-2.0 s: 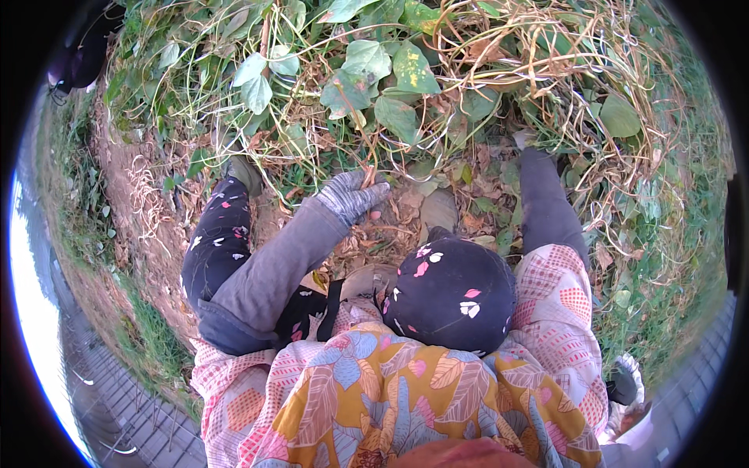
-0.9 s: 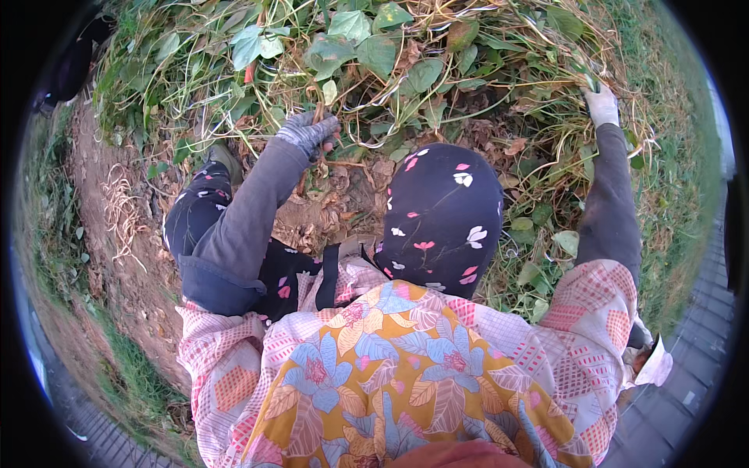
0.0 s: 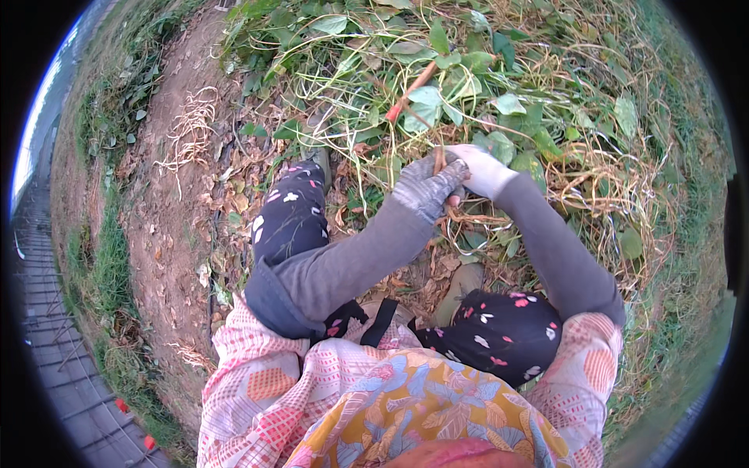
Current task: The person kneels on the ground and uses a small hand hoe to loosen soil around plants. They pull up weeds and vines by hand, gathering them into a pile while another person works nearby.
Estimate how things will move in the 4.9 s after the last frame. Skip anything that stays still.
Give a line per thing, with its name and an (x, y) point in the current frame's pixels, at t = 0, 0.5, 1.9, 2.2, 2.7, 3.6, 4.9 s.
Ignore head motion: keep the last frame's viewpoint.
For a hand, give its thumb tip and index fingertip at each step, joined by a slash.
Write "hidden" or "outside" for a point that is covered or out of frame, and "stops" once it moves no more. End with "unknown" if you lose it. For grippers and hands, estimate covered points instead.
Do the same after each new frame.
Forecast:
sickle with orange wooden handle: (425, 76) (433, 75) (556, 411) (507, 351) (512, 290) (528, 336) (522, 339)
bunch of dried bean pods: (442, 175) (365, 163) (367, 181) (368, 177) (364, 191) (379, 204) (372, 207)
left hand: (461, 172)/(464, 175) (387, 166)/(396, 179) (385, 146)/(388, 156) (382, 146)/(383, 155) (383, 156)/(385, 165) (398, 170)/(402, 179) (396, 174)/(400, 183)
right hand: (444, 174)/(438, 164) (416, 91)/(414, 98) (524, 398)/(528, 395) (493, 341)/(487, 345) (514, 280)/(502, 282) (529, 330)/(523, 333) (528, 312)/(519, 308)

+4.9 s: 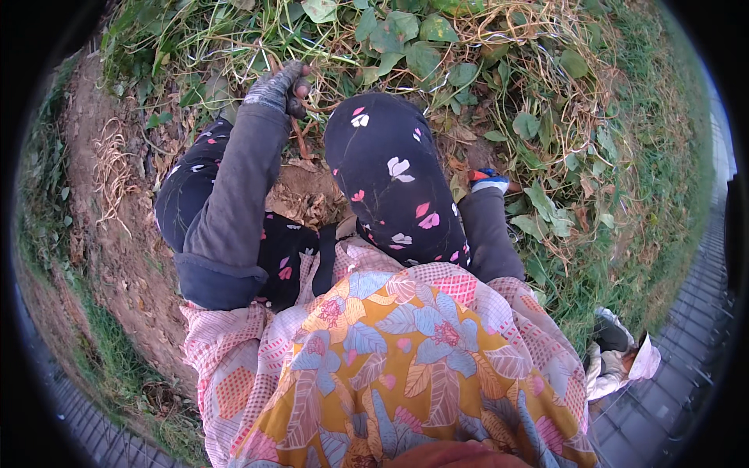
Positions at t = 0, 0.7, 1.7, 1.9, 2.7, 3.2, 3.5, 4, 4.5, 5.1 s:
sickle with orange wooden handle: (510, 185) (493, 198) (539, 199) (509, 219) (538, 225) (369, 47) (369, 40) (642, 29) (444, 21) outside
bunch of dried bean pods: (289, 105) (300, 106) (307, 103) (308, 107) (311, 105) (286, 100) (295, 88) (281, 98) (282, 90) (231, 111)
tangle of leafy bean vines: (439, 49) (439, 49) (439, 49) (439, 49) (439, 49) (439, 49) (349, 1) outside outside outside
left hand: (298, 62)/(306, 69) (315, 62)/(323, 70) (322, 64)/(326, 72) (322, 65)/(327, 74) (320, 59)/(327, 70) (278, 69)/(288, 74) (290, 65)/(302, 70) (278, 59)/(292, 66) (276, 68)/(286, 72) (220, 61)/(224, 78)
right hand: (504, 165)/(493, 164) (502, 180)/(499, 189) (538, 234)/(543, 232) (516, 260)/(526, 252) (548, 264)/(558, 252) (417, 92)/(422, 74) (402, 49)/(401, 32) (644, 42)/(646, 29) (505, 58)/(512, 37) (380, 4)/outside

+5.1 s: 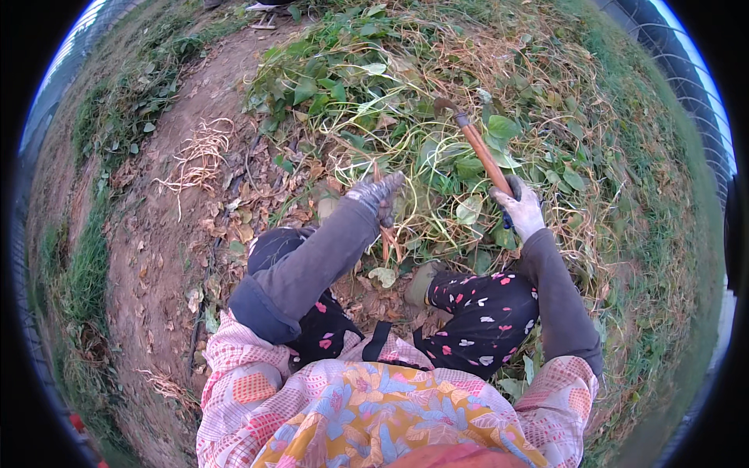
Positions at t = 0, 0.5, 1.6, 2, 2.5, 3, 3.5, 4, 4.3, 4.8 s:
sickle with orange wooden handle: (474, 138) (494, 46) (522, 77) (533, 111) (523, 158) (522, 148) (518, 119) (514, 109) stops
bunch of dried bean pods: (383, 211) (376, 180) (400, 100) (394, 116) (467, 126) (475, 177) (444, 183) (370, 160) (290, 103) (433, 149)
tangle of leafy bean vines: (456, 158) (456, 158) (472, 93) (486, 103) (499, 126) (492, 129) (479, 115) (461, 100) (472, 95) (464, 88)
left hand: (397, 174)/(391, 186) (383, 163)/(384, 181) (408, 79)/(409, 89) (416, 102)/(415, 108) (472, 129)/(474, 123) (472, 180)/(468, 174) (450, 182)/(444, 185) (373, 165)/(373, 159) (276, 74)/(279, 87) (444, 152)/(446, 153)
right hand: (495, 192)/(502, 183) (494, 83)/(496, 86) (533, 119)/(529, 125) (548, 172)/(539, 177) (503, 223)/(496, 223) (496, 205)/(489, 207) (496, 159)/(500, 154) (463, 97)/(461, 100) (455, 122)/(442, 128) (429, 176)/(430, 174)

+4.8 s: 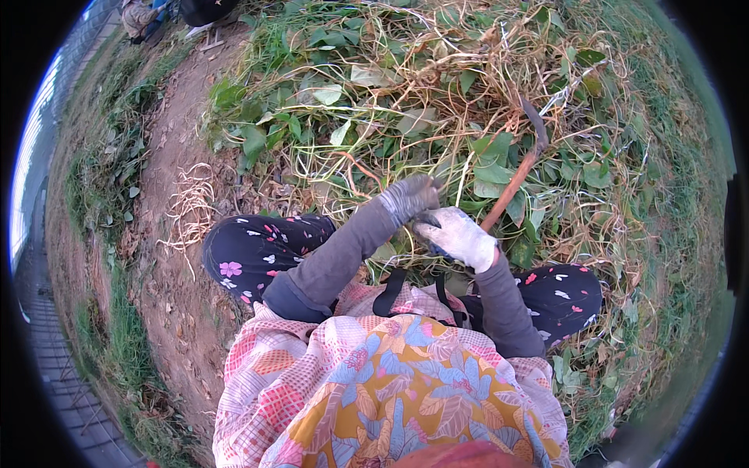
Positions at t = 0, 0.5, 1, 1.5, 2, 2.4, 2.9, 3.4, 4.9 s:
bunch of dried bean pods: (424, 190) (341, 208) (403, 169) (411, 182) (353, 207) (441, 194) (295, 220) (416, 208) (403, 171)
tangle of leafy bean vines: (451, 94) (452, 79) (461, 97) (464, 106) (453, 102) (468, 104) stops
left hand: (437, 195)/(442, 188) (347, 186)/(349, 189) (418, 167)/(418, 170) (418, 183)/(419, 179) (349, 197)/(356, 201) (451, 181)/(450, 185) (264, 196)/(276, 214) (419, 194)/(425, 198) (392, 154)/(405, 153)
right hand: (425, 227)/(426, 219) (441, 61)/(438, 65) (437, 203)/(429, 206) (410, 232)/(410, 233) (467, 160)/(460, 161) (426, 230)/(429, 232) (502, 132)/(509, 118) (452, 215)/(454, 209) (580, 80)/(582, 81)

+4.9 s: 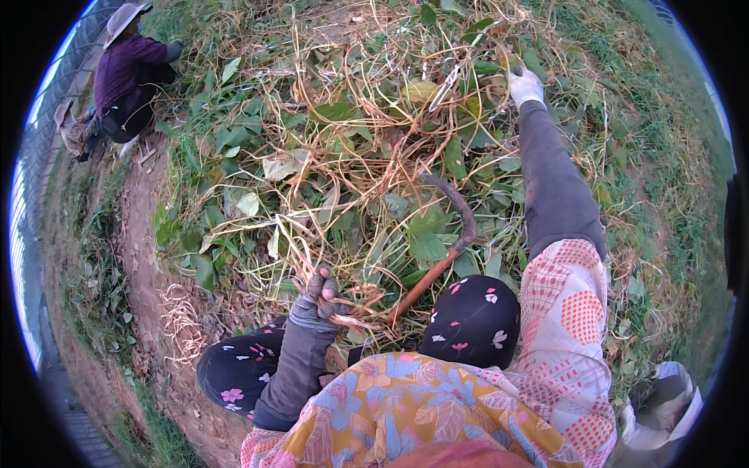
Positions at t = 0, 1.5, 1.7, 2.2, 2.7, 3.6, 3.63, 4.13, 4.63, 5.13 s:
bunch of dried bean pods: (328, 290) (435, 236) (469, 205) (332, 324) (351, 328) (365, 320) (367, 320) (359, 332) (358, 339) (360, 321)
left hand: (311, 276)/(323, 272) (440, 205)/(446, 210) (468, 177)/(477, 183) (330, 328)/(340, 337) (360, 347)/(364, 349) (363, 352)/(369, 343) (365, 351)/(370, 345) (361, 366)/(363, 358) (367, 365)/(371, 365) (356, 331)/(361, 329)
right hand: (507, 72)/(510, 71) (494, 266)/(497, 252) (476, 278)/(474, 264) (468, 241)/(458, 242) (419, 211)/(408, 215) (432, 224)/(419, 222) (432, 225)/(419, 224) (430, 215)/(420, 214) (438, 216)/(427, 216) (433, 226)/(424, 232)

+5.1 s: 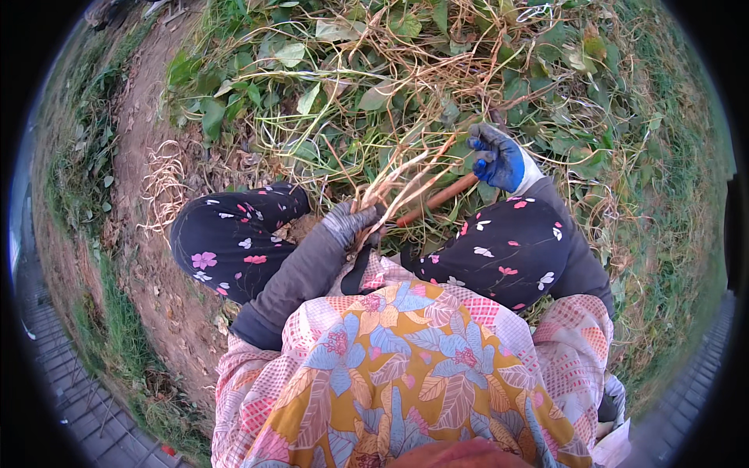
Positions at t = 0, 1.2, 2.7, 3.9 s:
bunch of dried bean pods: (377, 199) (436, 174) (376, 168) (449, 147)
left hand: (370, 207)/(375, 208) (451, 180)/(451, 177) (370, 157)/(381, 166) (453, 134)/(461, 145)
right hand: (488, 124)/(477, 126) (470, 169)/(459, 170) (568, 52)/(570, 43) (495, 184)/(487, 171)

